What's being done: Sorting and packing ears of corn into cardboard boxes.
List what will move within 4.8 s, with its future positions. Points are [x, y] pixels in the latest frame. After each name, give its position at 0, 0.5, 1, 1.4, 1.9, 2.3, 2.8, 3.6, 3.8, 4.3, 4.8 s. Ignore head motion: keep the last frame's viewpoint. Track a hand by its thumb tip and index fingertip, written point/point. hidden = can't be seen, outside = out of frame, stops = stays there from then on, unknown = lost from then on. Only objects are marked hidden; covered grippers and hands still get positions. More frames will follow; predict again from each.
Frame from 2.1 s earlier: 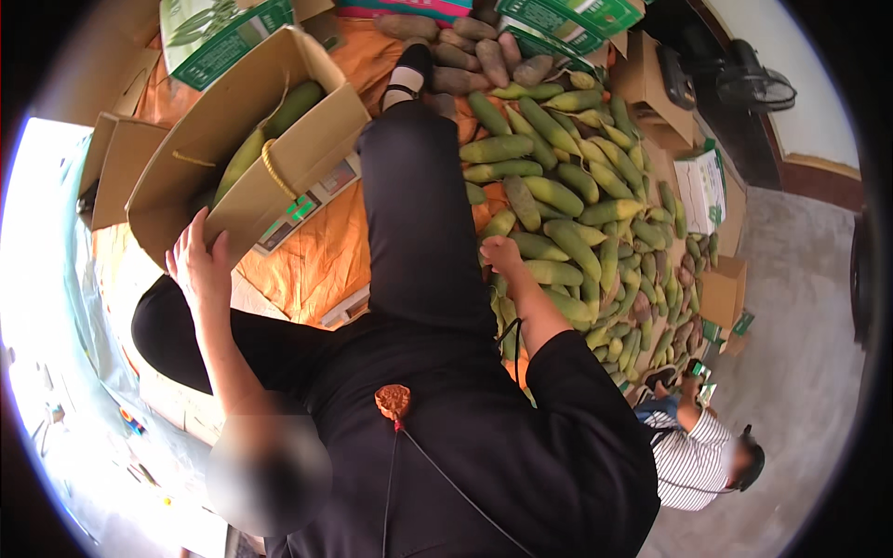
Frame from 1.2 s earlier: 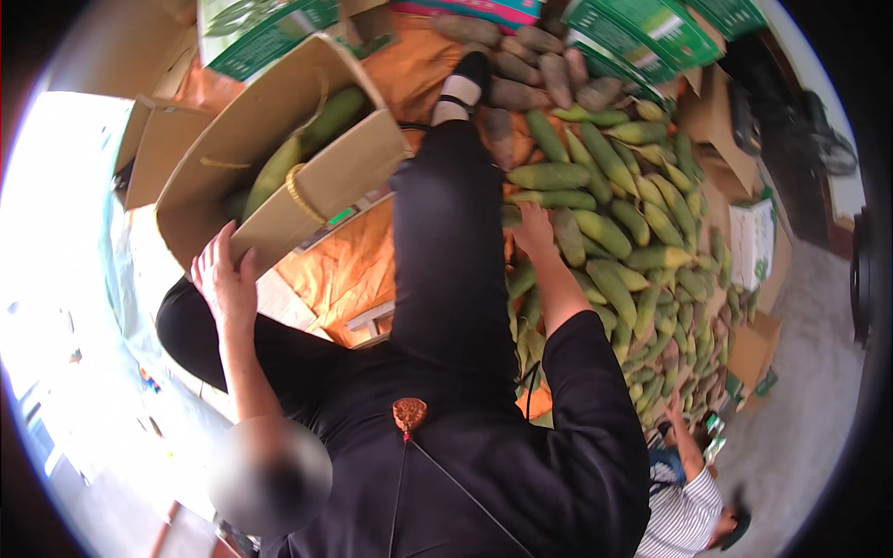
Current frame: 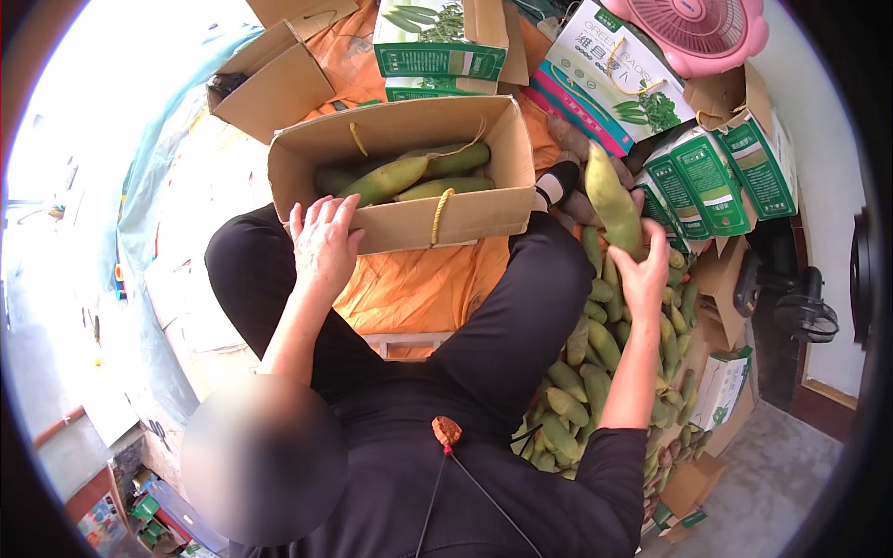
open cardboard box with yellow rope handles: [402, 173] [402, 173] [402, 173] [406, 179] [409, 168] [341, 131] [193, 238] [262, 416] stops
green radish with pale tip: [614, 202] [409, 157] [440, 181] [440, 181] [440, 181] [440, 181] [440, 181] [440, 181] [440, 181] hidden hidden
left hand: [356, 232]/[353, 197] [358, 235]/[356, 198] [341, 216]/[330, 175] [299, 179]/[272, 177] [298, 163]/[290, 160] [218, 125]/[217, 125] [125, 308]/[126, 309] [231, 456]/[228, 462] [226, 426]/[229, 433] [286, 384]/[286, 383] [283, 384]/[283, 380]
right hand: [616, 249]/[642, 224] [455, 181]/[453, 143] [534, 137]/[547, 120] [523, 166]/[546, 174] [531, 156]/[545, 163] [486, 88]/[503, 101] [247, 155]/[264, 154] [234, 346]/[244, 340] [223, 262]/[230, 259] [312, 192]/[316, 193] [554, 122]/[553, 124]

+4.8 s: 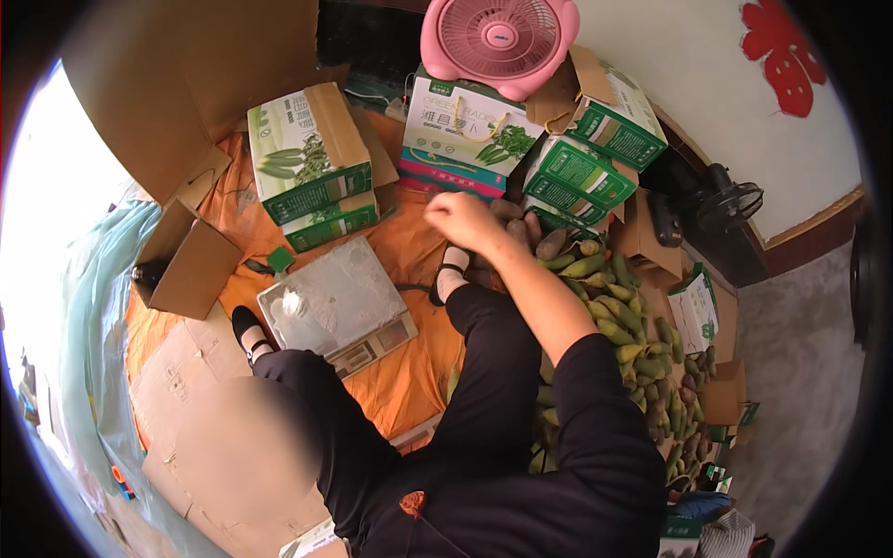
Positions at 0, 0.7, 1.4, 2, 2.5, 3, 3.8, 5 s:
green and white carton with rope handles: [607, 112] [608, 107] [620, 120] [671, 183] [555, 187] [342, 300] [321, 298] [335, 291]
left hand: [320, 522]/[318, 520] [269, 509]/[279, 519] [258, 458]/[263, 459] [258, 419]/[267, 418] [402, 415]/[405, 406] [388, 379]/[352, 330] [243, 360]/[242, 343] [282, 357]/[276, 353]
right hand: [432, 212]/[432, 213] [569, 129]/[566, 123] [624, 158]/[624, 159] [730, 152]/[725, 145] [643, 55]/[636, 57] [352, 203]/[359, 196] [405, 277]/[402, 262] [513, 400]/[516, 389]

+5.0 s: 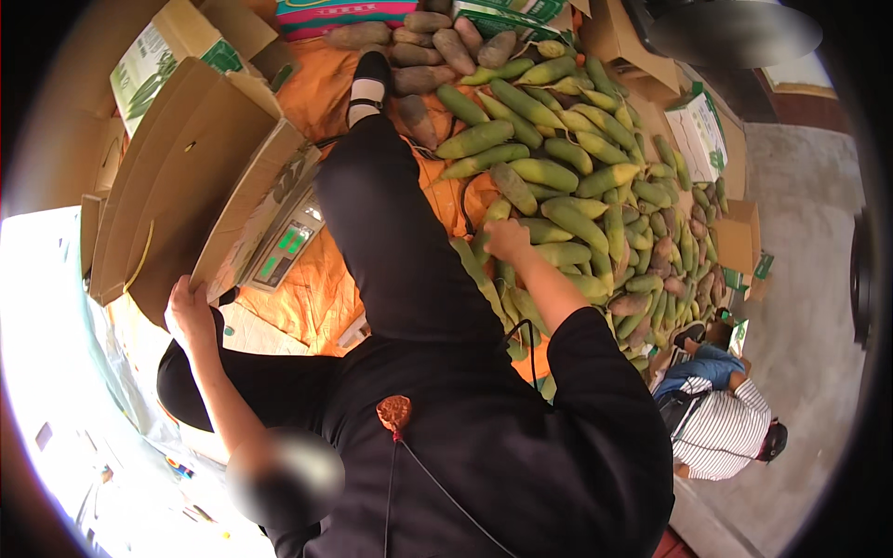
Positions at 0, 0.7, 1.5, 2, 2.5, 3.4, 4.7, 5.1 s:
green radish: [561, 254] [531, 232] [172, 116] [227, 144] [255, 158] stops
right hand: [488, 242]/[490, 228] [554, 255]/[550, 236] [175, 148]/[157, 85] [226, 205]/[229, 188] [428, 99]/[435, 82] [470, 248]/[483, 226] [222, 139]/[225, 117] [427, 105]/[429, 98]

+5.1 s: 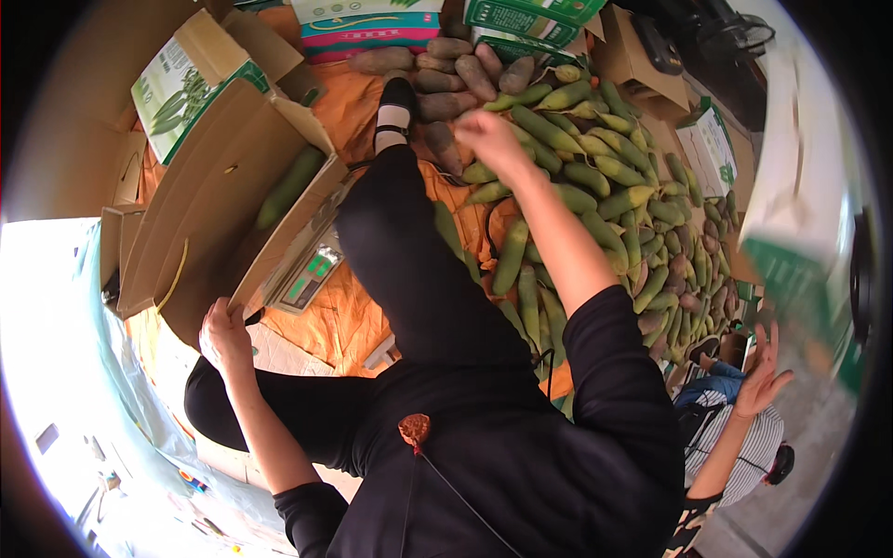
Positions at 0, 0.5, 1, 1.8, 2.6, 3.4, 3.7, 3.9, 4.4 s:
green and white printed radish carton: [806, 223] [806, 223] [806, 223] [806, 223] [511, 127] [624, 185] [579, 76] outside hidden
green radish with long root: hidden hidden hidden [230, 239] [261, 235] stops
left hand: [236, 308]/[231, 308] [237, 309]/[233, 309] [241, 306]/[237, 303] [243, 306]/[239, 303] [244, 307]/[241, 307] [246, 303]/[242, 303] [247, 301]/[244, 301] [247, 301]/[244, 299] [246, 305]/[251, 303]
right hand: [456, 135]/[457, 127] [448, 249]/[467, 230] [454, 238]/[468, 220] [232, 242]/[205, 226] [393, 114]/[394, 106] [601, 95]/[599, 96] [725, 21]/[712, 5] unknown

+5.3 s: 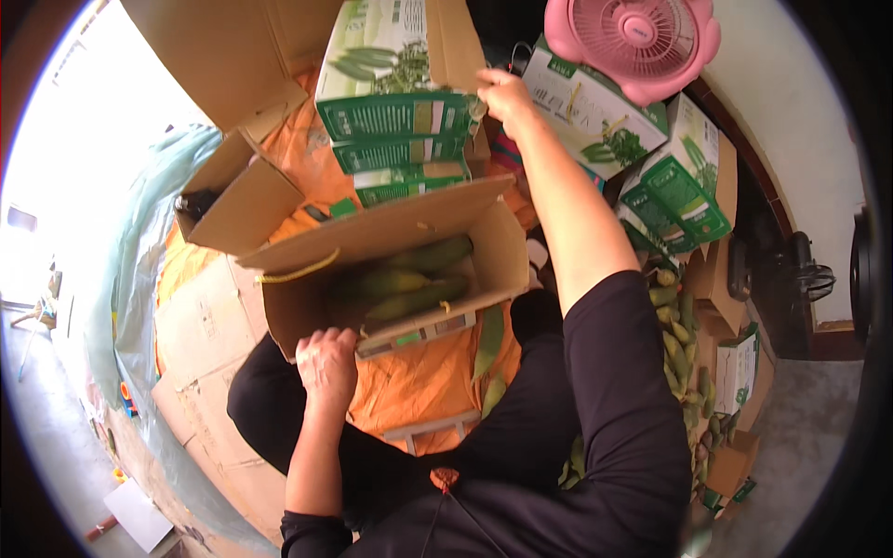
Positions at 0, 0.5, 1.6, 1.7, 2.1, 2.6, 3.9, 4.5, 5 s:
green and white carton with rope handles: [393, 272] [392, 257] [383, 251] [398, 250] [391, 259] [390, 263] [390, 259] [395, 261] [403, 256]
green and white printed radish carton: [402, 73] [419, 141] [419, 141] [419, 141] [419, 141] hidden hidden hidden hidden
curved light green radish: hidden hidden [545, 405] [556, 406] [560, 395] [588, 330] [435, 262] stops
dirt-covered green radish: [589, 381] [589, 381] [589, 381] [589, 381] [589, 381] [589, 381] [589, 381] [573, 371] hidden
left hand: [345, 345]/[350, 344] [344, 336]/[344, 333] [334, 337]/[328, 331] [348, 332]/[342, 328] [345, 340]/[346, 335] [350, 337]/[348, 332] [338, 336]/[336, 333] [345, 337]/[343, 334] [355, 332]/[354, 327]
right hand: [477, 92]/[474, 74] [593, 242]/[589, 232] [537, 403]/[548, 411] [548, 403]/[556, 413] [548, 399]/[558, 407] [579, 352]/[594, 332] [590, 363]/[601, 354] [572, 379]/[586, 364] [568, 378]/[579, 364]

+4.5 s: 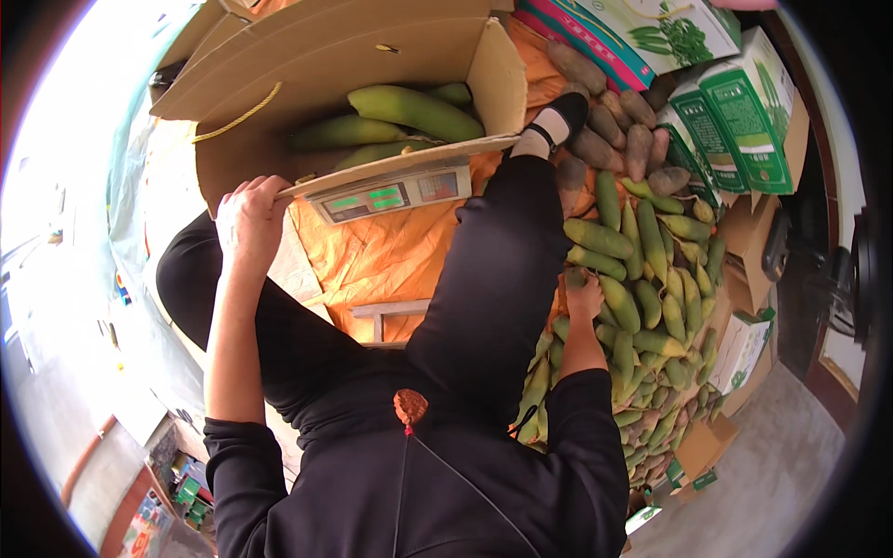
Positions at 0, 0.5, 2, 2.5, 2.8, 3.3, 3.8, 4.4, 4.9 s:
dirt-covered green radish: [576, 280] hidden [321, 130] [321, 130] [321, 130] [340, 145] [317, 157] [274, 170] [274, 170]
plump green radish: [474, 223] [474, 223] [474, 223] [456, 218] [457, 216] hidden hidden [625, 164] [203, 134]
left hand: [285, 195]/[285, 192] [298, 188]/[298, 183] [300, 194]/[297, 189] [294, 200]/[291, 195] [292, 200]/[289, 195] [338, 113]/[338, 94] [301, 132]/[300, 122] [277, 212]/[261, 174] [298, 225]/[278, 177]
right hand: [573, 289]/[593, 276] [570, 287]/[585, 274] [572, 183]/[577, 177] [529, 200]/[534, 190] [512, 197]/[517, 185] [515, 230]/[521, 215] [567, 277]/[576, 260] [667, 114]/[731, 59] [323, 103]/[312, 38]

